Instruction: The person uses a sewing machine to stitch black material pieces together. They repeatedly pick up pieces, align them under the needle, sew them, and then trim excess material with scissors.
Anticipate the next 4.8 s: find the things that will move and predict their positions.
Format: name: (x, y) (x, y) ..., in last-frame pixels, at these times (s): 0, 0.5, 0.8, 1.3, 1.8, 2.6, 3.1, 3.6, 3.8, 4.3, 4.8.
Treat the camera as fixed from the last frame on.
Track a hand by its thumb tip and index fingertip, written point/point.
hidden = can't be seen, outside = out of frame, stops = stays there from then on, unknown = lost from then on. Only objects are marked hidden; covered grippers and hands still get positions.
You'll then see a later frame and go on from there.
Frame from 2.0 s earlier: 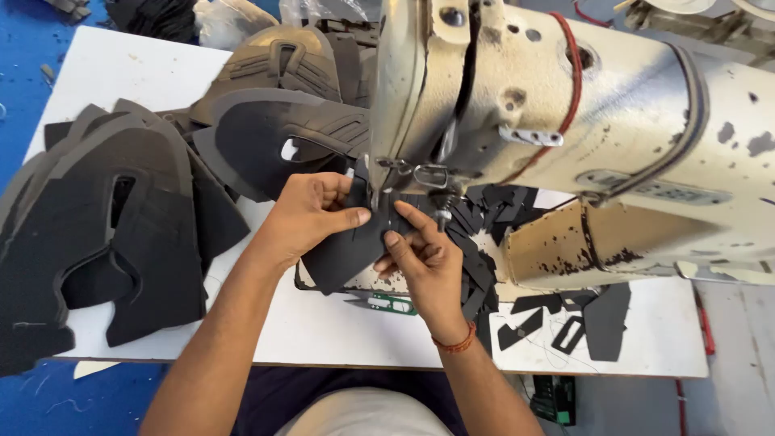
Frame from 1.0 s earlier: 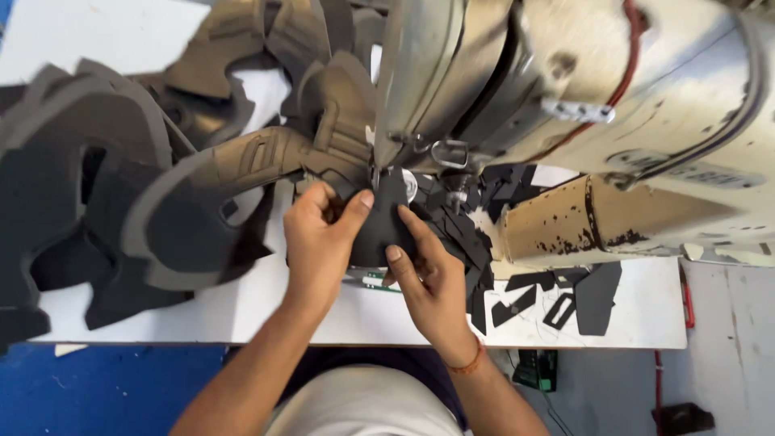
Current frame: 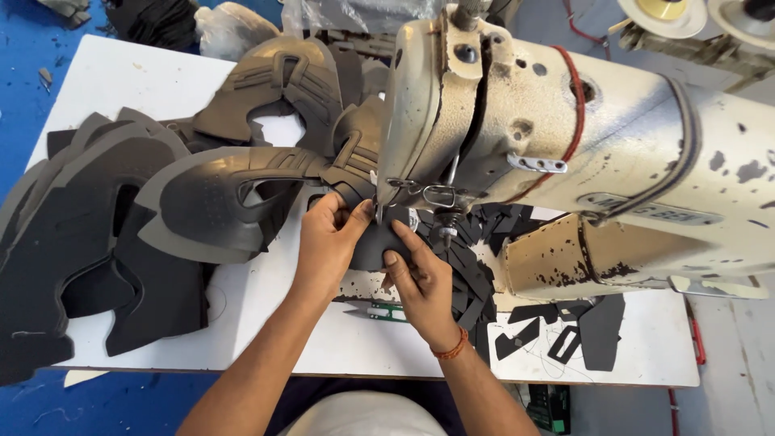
green thread snips: (383, 312) (367, 330) (417, 317) (335, 287) (352, 290) (347, 291) (379, 309) (390, 311) (397, 300) stops
black shoe upper with grey edge: (224, 196) (205, 428) (245, 379) (242, 374) (236, 384) (241, 382) outside (264, 44) (282, 70) stops
black shoe upper with grey edge: (366, 182) (319, 249) (319, 249) (319, 249) (319, 249) (319, 249) (319, 249) (319, 249) (343, 256) (348, 253) (347, 249)
left hand: (370, 203)/(367, 216) (321, 263)/(317, 230) (312, 300)/(320, 263) (308, 308)/(317, 275) (302, 310)/(309, 271) (301, 316)/(309, 275) (211, 372)/(232, 324) (301, 100)/(236, 52) (360, 213)/(351, 209) (368, 208)/(367, 204) (370, 211)/(368, 214)
right hand: (388, 257)/(393, 224) (379, 334)/(382, 313) (421, 318)/(415, 305) (339, 291)/(354, 310) (357, 298)/(363, 309) (351, 295)/(365, 312) (374, 323)/(382, 326) (393, 317)/(399, 305) (429, 295)/(432, 281) (391, 234)/(394, 210) (388, 230)/(392, 208)

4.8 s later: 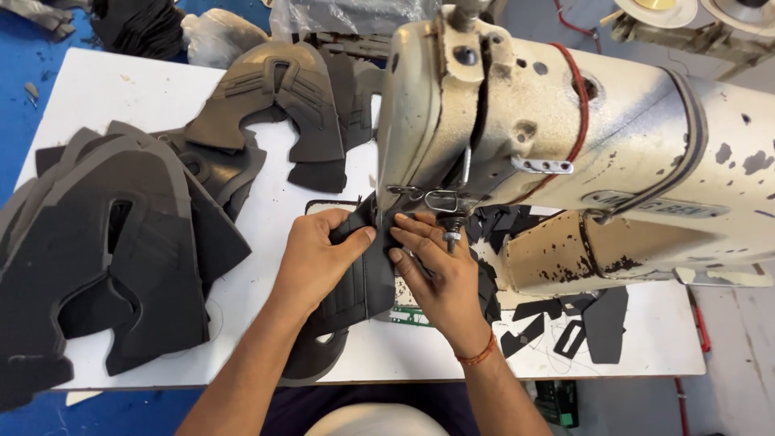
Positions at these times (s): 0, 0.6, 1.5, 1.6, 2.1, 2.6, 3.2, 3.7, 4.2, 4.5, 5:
black shoe upper with grey edge: (351, 281) (357, 280) (336, 257) (332, 253) (312, 244) (318, 164) (319, 151) (307, 158) (305, 171) (293, 189) (328, 192)
black shoe upper with grey edge: (109, 248) (109, 248) (109, 248) (109, 248) (109, 248) (109, 248) (109, 248) (109, 248) (109, 248) (109, 248) (110, 269)
left hand: (372, 232)/(370, 235) (369, 225)/(355, 216) (365, 203)/(364, 195) (365, 197)/(364, 192) (393, 295)/(387, 281) (361, 210)/(359, 225) (364, 194)/(372, 200) (366, 194)/(378, 198) (357, 208)/(360, 224) (274, 218)/(272, 186) (216, 231)/(144, 204)
right hand: (392, 254)/(395, 231) (400, 259)/(405, 237) (389, 243)/(388, 236) (387, 243)/(386, 235) (385, 246)/(386, 233) (380, 264)/(386, 240) (400, 266)/(390, 235) (664, 279)/(705, 282) (641, 289)/(695, 297) (513, 325)/(535, 314) (400, 334)/(405, 313)

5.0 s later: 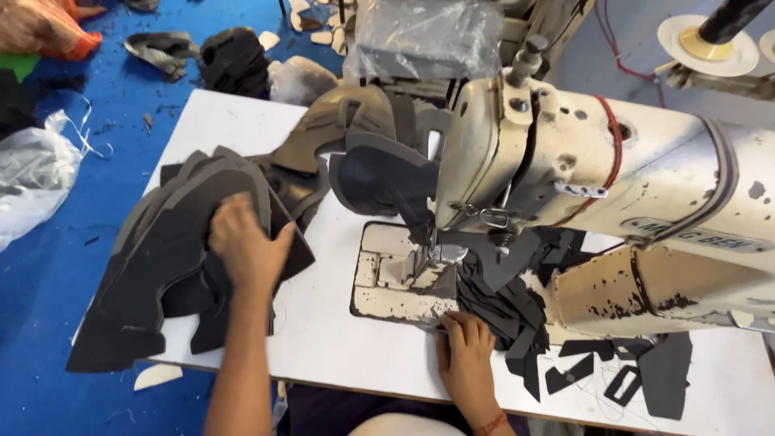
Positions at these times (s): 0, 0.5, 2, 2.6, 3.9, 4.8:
green thread snips: (436, 326) (436, 326) (436, 326) (436, 326) (448, 325) (393, 329)
black shoe upper with grey edge: (200, 248) (237, 217) (406, 305) (404, 272) (343, 296) (343, 293)
black shoe upper with grey edge: hidden (254, 275) (285, 296) stops
left hand: (288, 225)/(239, 194) (308, 274)/(253, 237) (362, 347)/(351, 348) (358, 393)/(356, 383) (364, 345)/(358, 341) (360, 343)/(358, 350)
right hand: (438, 337)/(444, 318) (405, 355)/(418, 320) (439, 344)/(435, 345) (465, 330)/(471, 327) (453, 340)/(460, 322) (392, 342)/(410, 330)

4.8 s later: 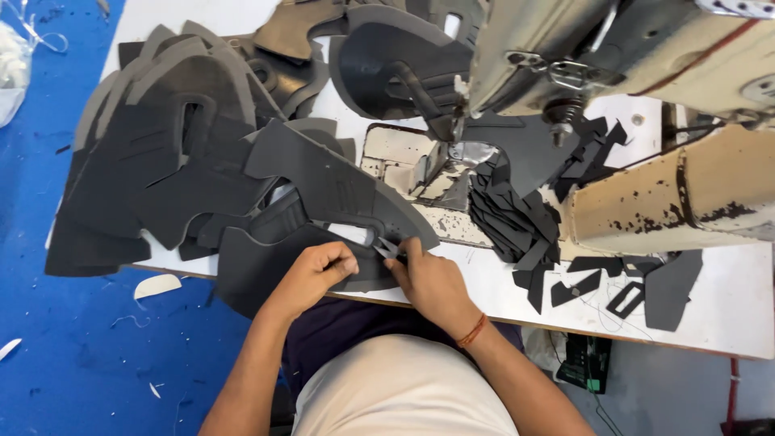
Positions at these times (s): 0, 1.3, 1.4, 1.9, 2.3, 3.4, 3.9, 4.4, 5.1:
green thread snips: (390, 249) hidden hidden (476, 248) stops
black shoe upper with grey edge: (333, 212) (378, 233) (424, 237) (479, 256) (451, 260) (423, 285) (475, 238) (490, 243) (482, 258)
black shoe upper with grey edge: (248, 194) (248, 194) (248, 194) (243, 196) (148, 152) (147, 144) stops
small black strip: hidden hidden hidden hidden hidden (607, 263) (459, 270) (464, 277) (481, 295)
left hand: (354, 264)/(352, 271) (369, 287)/(384, 271) (405, 293)/(416, 276) (327, 228)/(293, 175) (277, 179)/(258, 157) (387, 295)/(384, 279) (446, 285)/(452, 269) (450, 285)/(455, 253) (468, 307)/(467, 287)
right hand: (389, 263)/(408, 250) (435, 305)/(452, 266) (450, 298)/(454, 270) (524, 291)/(522, 276) (505, 306)/(506, 281) (596, 260)/(605, 247) (465, 308)/(461, 298) (481, 293)/(479, 262) (489, 313)/(501, 295)

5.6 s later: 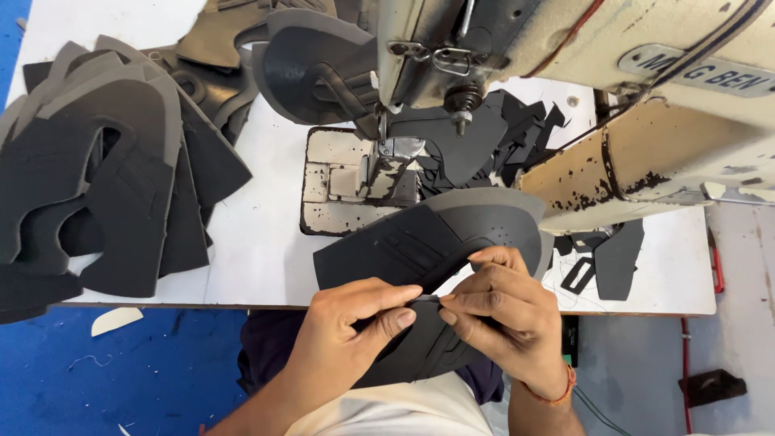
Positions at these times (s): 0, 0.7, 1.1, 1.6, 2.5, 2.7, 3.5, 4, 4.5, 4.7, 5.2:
black shoe upper with grey edge: (426, 254) (480, 215) (368, 185) (379, 183) (394, 191) (393, 190) (384, 171) (384, 166) (364, 157) (360, 151) (375, 143)
small black strip: (427, 300) (466, 261) (374, 181) (376, 174) (373, 186) (369, 189) (368, 167) (366, 145) (367, 123) (368, 110) (351, 116)
left hand: (412, 316)/(417, 290) (459, 279)/(455, 263) (376, 153)/(377, 157) (376, 146)/(378, 152) (380, 159)/(378, 152) (376, 158)/(376, 152) (373, 141)/(369, 134) (375, 159)/(365, 154) (375, 138)/(377, 123) (377, 123)/(379, 109) (384, 157)/(379, 155)
right hand: (442, 317)/(449, 305) (476, 280)/(485, 263) (407, 171)/(403, 148) (408, 170)/(401, 140) (657, 195)/(713, 196) (665, 181)/(722, 185) (381, 189)/(397, 171) (396, 190)/(400, 157) (403, 152)/(408, 149) (401, 138)/(405, 134) (419, 177)/(428, 148)

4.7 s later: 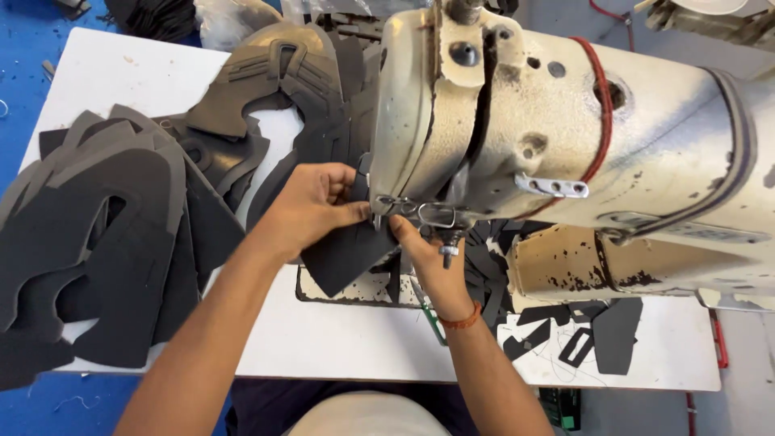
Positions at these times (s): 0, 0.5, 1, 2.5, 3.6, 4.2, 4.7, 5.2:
green thread snips: (432, 319) hidden hidden hidden (341, 329) (403, 335) (435, 327) (435, 327)
black shoe upper with grey edge: (325, 139) (325, 139) (325, 139) (325, 139) (263, 336) (125, 357) (284, 91) (284, 91)
black shoe upper with grey edge: (354, 240) (367, 238) (367, 216) (364, 205) (338, 254) (338, 254) (356, 272) (361, 292)
small black strip: (363, 194) (346, 203) (346, 196) (344, 189) hidden hidden hidden hidden
left hand: (372, 208)/(374, 192) (378, 242)/(373, 239) (374, 218)/(369, 228) (371, 221)/(367, 221) (286, 348)/(273, 323) (47, 388)/(54, 372) (362, 241)/(344, 224) (381, 241)/(377, 247)
right hand: (395, 220)/(399, 214) (411, 265)/(420, 234) (390, 283)/(409, 238) (397, 269)/(403, 227) (354, 332)/(350, 329) (405, 336)/(405, 340) unknown

